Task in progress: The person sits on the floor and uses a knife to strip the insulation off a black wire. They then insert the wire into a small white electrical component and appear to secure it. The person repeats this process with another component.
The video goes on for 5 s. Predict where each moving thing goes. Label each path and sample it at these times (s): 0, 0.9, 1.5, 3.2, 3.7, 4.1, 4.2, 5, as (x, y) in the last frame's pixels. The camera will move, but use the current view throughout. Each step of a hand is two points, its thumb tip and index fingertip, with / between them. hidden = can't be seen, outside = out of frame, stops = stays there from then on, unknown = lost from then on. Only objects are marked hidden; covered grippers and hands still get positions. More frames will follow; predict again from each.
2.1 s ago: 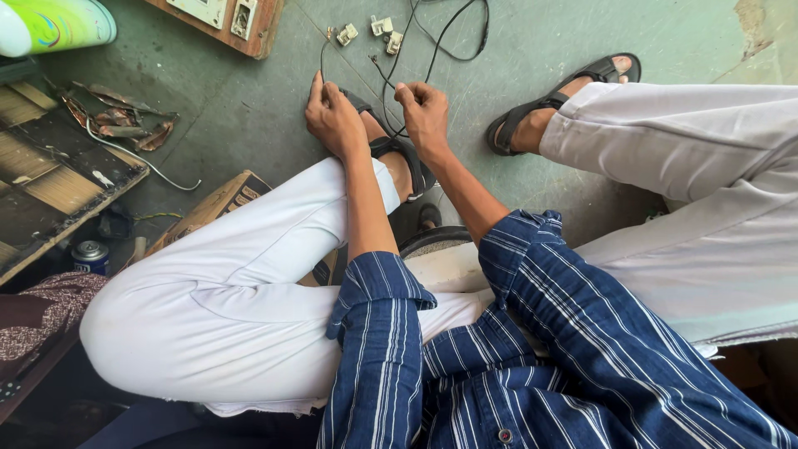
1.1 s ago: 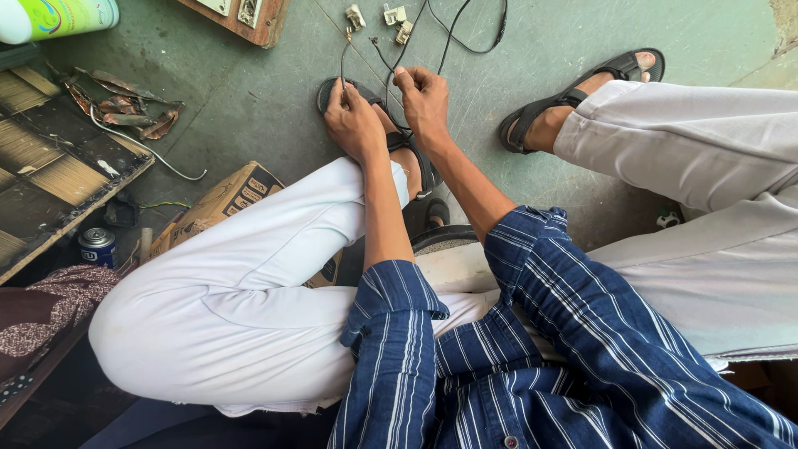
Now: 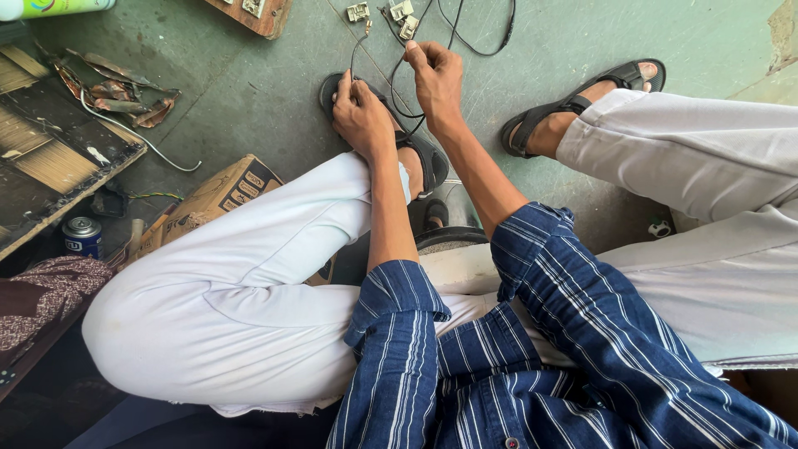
black wire leads: (397, 81) (396, 79) (408, 79) (430, 84) (432, 83) (434, 81) (434, 82) (434, 48)
left hand: (356, 82)/(351, 70) (354, 81)/(348, 70) (352, 78)/(348, 69) (350, 75)/(350, 67) (349, 74)/(347, 65) (350, 73)/(350, 64) (350, 73)/(350, 64) (376, 55)/(374, 53)
right hand: (410, 45)/(407, 61) (407, 37)/(408, 57) (395, 13)/(403, 26) unknown

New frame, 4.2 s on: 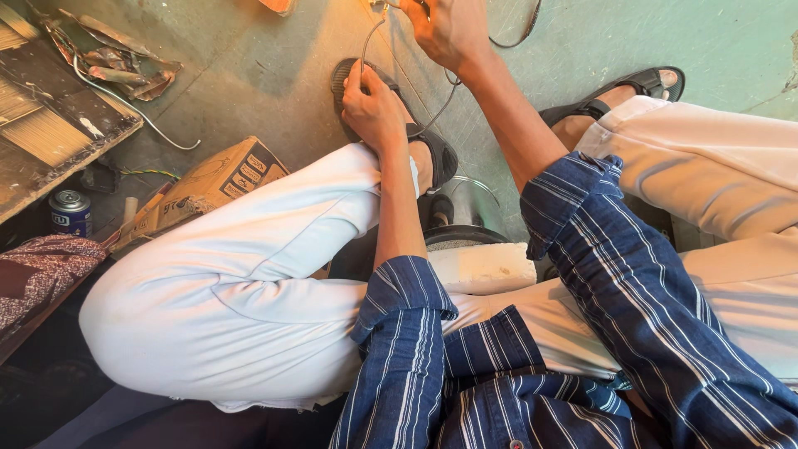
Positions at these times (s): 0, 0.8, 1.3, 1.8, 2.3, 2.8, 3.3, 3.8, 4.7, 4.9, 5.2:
black wire leads: (449, 85) (453, 50) (479, 16) (477, 3) (501, 18) (511, 3) outside outside outside outside outside
small white electrical component: (377, 3) (377, 3) (377, 3) (377, 3) outside (281, 56) stops
small white electrical component: (409, 1) (409, 1) (409, 1) (409, 1) (409, 1) (409, 1) outside (322, 21) (299, 65) stops
left hand: (365, 68)/(365, 59) (394, 53)/(391, 50) (490, 78)/(489, 64) (481, 75)/(486, 61) (357, 18)/outside outside (339, 16)/outside outside outside outside outside
right hand: (405, 2)/(413, 3) outside (505, 14)/(492, 24) outside/(517, 9) outside outside outside outside outside outside outside

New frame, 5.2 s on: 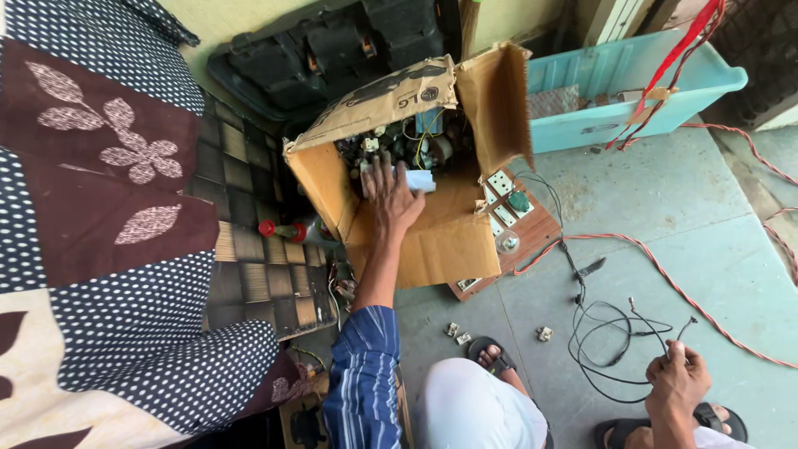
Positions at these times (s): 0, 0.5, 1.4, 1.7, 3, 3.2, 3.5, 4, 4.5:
black wire leads: (611, 343) (616, 349) (625, 350) (625, 346) (645, 355) (651, 364) (650, 364) (655, 361) (661, 374)
small white electrical component: (370, 146) (370, 146) (406, 113) (396, 117) (524, 338) (525, 336) (539, 343) (597, 372) (597, 372)
large cardboard box of parts: (405, 162) (403, 139) (386, 145) (388, 148) (577, 244) stops
white sheet of paper: (414, 181) (409, 170) (393, 166) (393, 166) hidden hidden hidden hidden hidden
left hand: (415, 185)/(398, 158) (389, 156)/(374, 116) (385, 128)/(371, 118) (374, 128)/(367, 121) (511, 336)/(501, 331) (519, 336)/(508, 322) (544, 349)/(536, 334) (593, 399)/(591, 379) (579, 356)/(576, 354)
right hand: (678, 342)/(670, 344) (675, 343)/(667, 345) (689, 358)/(681, 360) (686, 350)/(678, 352) (705, 364)/(692, 363) (715, 377)/(700, 373) (716, 377)/(700, 375) (724, 378)/(706, 374) (739, 378)/(718, 374)

